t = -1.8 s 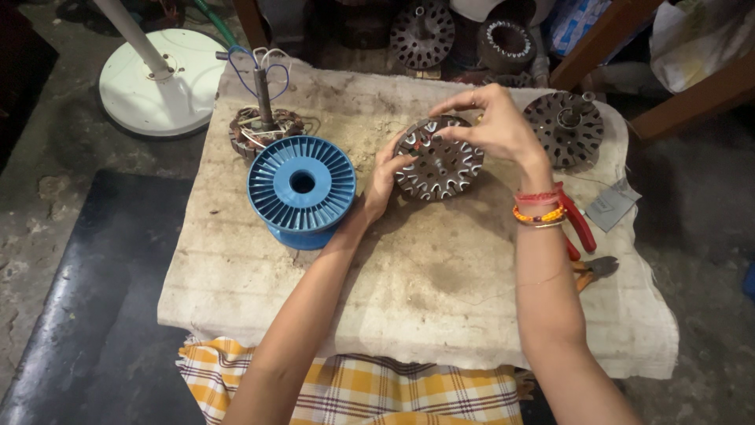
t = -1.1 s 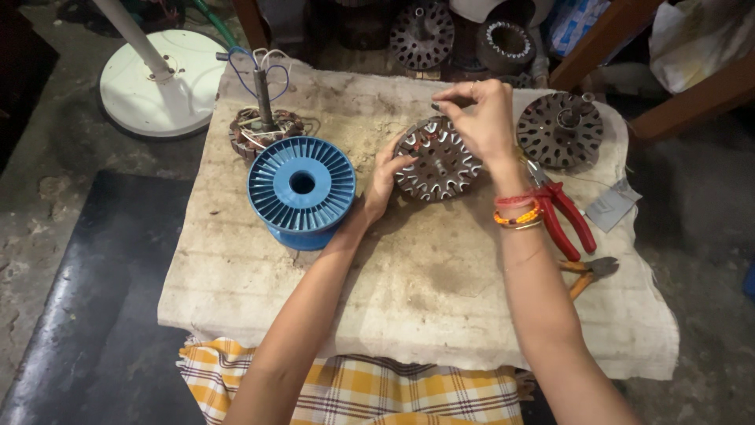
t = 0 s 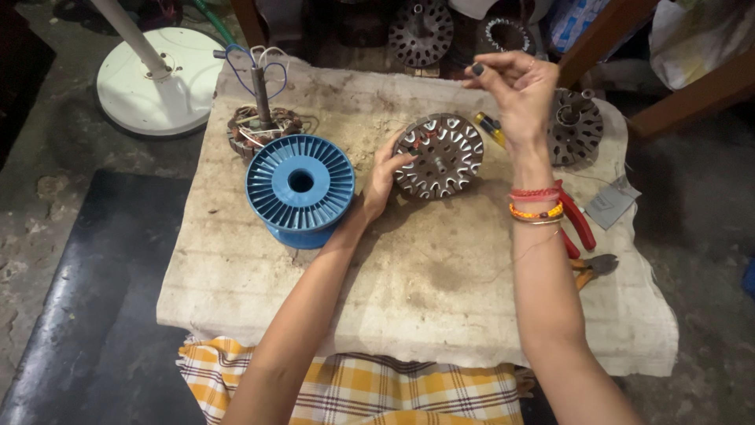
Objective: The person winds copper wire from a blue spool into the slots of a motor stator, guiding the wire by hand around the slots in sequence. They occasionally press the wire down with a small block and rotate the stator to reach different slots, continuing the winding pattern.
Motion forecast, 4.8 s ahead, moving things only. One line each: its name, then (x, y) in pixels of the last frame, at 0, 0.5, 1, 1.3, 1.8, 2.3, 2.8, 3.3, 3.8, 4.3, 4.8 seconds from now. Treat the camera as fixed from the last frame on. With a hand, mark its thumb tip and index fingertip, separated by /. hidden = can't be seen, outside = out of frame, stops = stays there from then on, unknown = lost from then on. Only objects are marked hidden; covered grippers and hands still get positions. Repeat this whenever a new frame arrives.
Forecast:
thin copper wire: (467, 80) (442, 112) (442, 111) (446, 107) (445, 106) (455, 108) (472, 113) (504, 102) (437, 109) (418, 102) (423, 99)
right hand: (479, 62)/(477, 58) (441, 115)/(438, 114) (442, 115)/(435, 116) (450, 107)/(443, 116) (449, 107)/(444, 117) (461, 112)/(454, 98) (476, 117)/(464, 91) (516, 97)/(518, 75) (444, 107)/(443, 97) (423, 98)/(421, 91) (429, 94)/(420, 90)

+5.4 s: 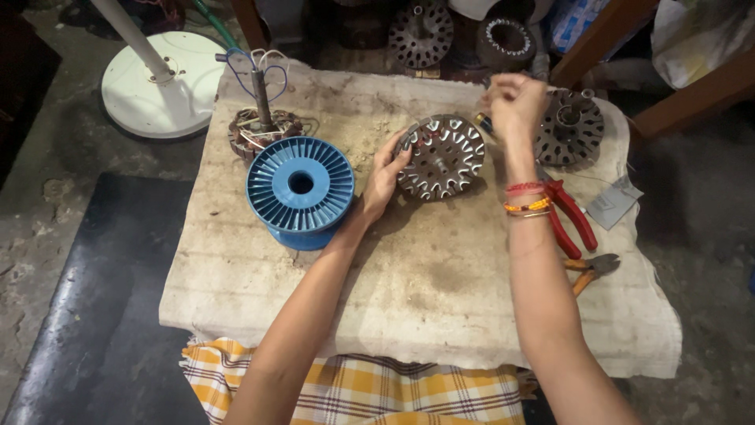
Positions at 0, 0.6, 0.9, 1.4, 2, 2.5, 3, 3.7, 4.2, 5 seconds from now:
small flat gray card: (615, 203) (615, 203) (615, 203) (615, 203) (615, 203) (615, 203) (615, 203) (615, 203) (601, 205) (461, 125)
thin copper wire: (485, 97) (441, 101) (420, 107) (409, 115) (476, 87) (473, 87) (478, 85) hidden hidden hidden
left hand: (410, 148)/(414, 129) (409, 150)/(414, 130) (409, 149)/(414, 129) (409, 153)/(410, 127) (409, 151)/(415, 130) (413, 150)/(419, 131) (410, 152)/(417, 131) (409, 150)/(413, 129) (412, 151)/(417, 130) (425, 167)/(417, 136)
right hand: (492, 88)/(490, 78) (443, 100)/(437, 101) (431, 113)/(421, 116) (421, 116)/(401, 106) (486, 73)/(482, 58) (481, 85)/(475, 69) (484, 89)/(482, 73) (546, 276)/(514, 223) (617, 218)/(591, 192) (458, 121)/(463, 105)

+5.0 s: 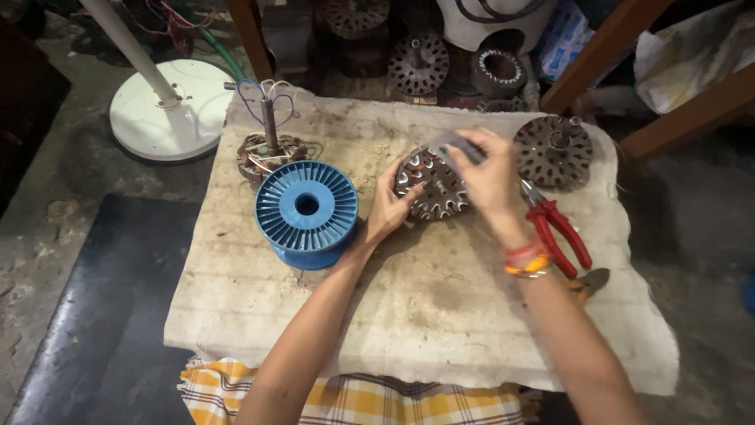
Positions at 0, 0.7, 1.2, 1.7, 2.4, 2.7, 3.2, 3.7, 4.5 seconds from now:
small flat gray card: (458, 149) (453, 152) (448, 145) (461, 146) (480, 147) (488, 148) (489, 148) (489, 148) hidden
right hand: (455, 144)/(459, 130) (451, 148)/(467, 121) (454, 160)/(441, 133) (452, 161)/(440, 144) (445, 163)/(442, 158) (440, 154)/(435, 155) (436, 154)/(435, 160) (438, 154)/(436, 158) (463, 157)/(446, 152)

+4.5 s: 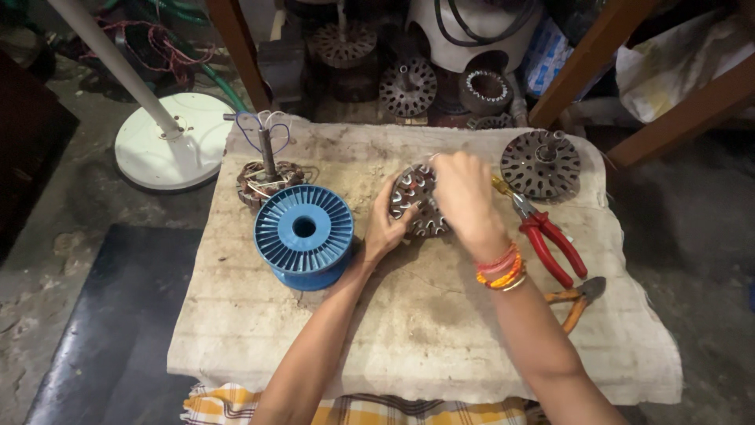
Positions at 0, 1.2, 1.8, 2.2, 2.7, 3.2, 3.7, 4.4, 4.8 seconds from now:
thin copper wire: hidden hidden hidden (416, 155) (438, 149) (411, 156) (453, 141) (436, 158) (440, 154)
right hand: (456, 173)/(439, 169) (486, 177)/(479, 172) (453, 161)/(451, 140) (420, 155)/(419, 150) (448, 152)/(438, 141) (417, 152)/(408, 146) (460, 140)/(450, 133) (438, 166)/(422, 140) (444, 153)/(438, 146)

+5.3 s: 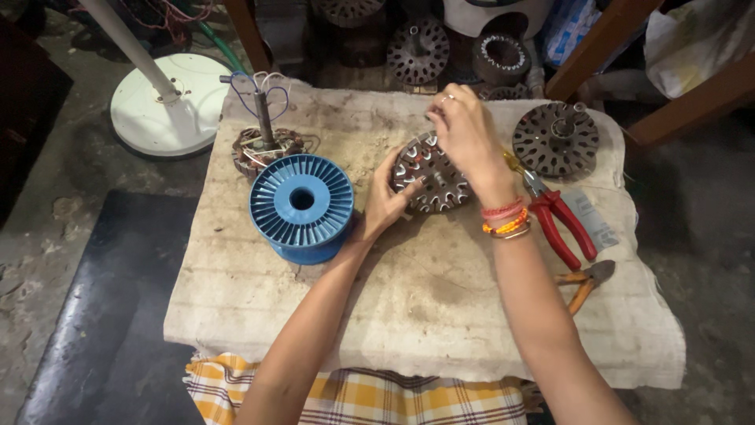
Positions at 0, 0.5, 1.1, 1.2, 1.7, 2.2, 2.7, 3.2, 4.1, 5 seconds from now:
thin copper wire: (429, 116) (434, 117) (424, 148) (432, 145) (462, 102) (417, 125) (448, 122) (450, 127) (406, 127) (434, 119)
right hand: (429, 115)/(431, 110) (440, 113)/(430, 114) (430, 146)/(420, 151) (437, 144)/(427, 151) (467, 103)/(462, 97) (422, 131)/(420, 112) (457, 136)/(446, 117) (463, 131)/(451, 123) (412, 126)/(408, 119) (438, 115)/(431, 110)

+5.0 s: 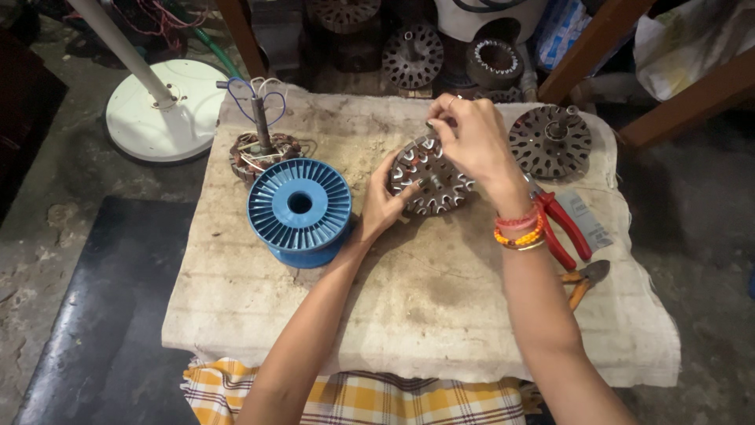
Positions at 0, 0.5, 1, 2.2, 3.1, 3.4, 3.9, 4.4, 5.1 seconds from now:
thin copper wire: (429, 123) (432, 159) (473, 134) (410, 148) (444, 109) (403, 119) (477, 97) (455, 105) (429, 123)
right hand: (433, 119)/(426, 114) (443, 159)/(438, 158) (480, 133)/(476, 124) (425, 149)/(418, 149) (448, 106)/(449, 103) (410, 120)/(408, 112) (478, 94)/(477, 91) (459, 107)/(447, 86) (430, 123)/(433, 119)

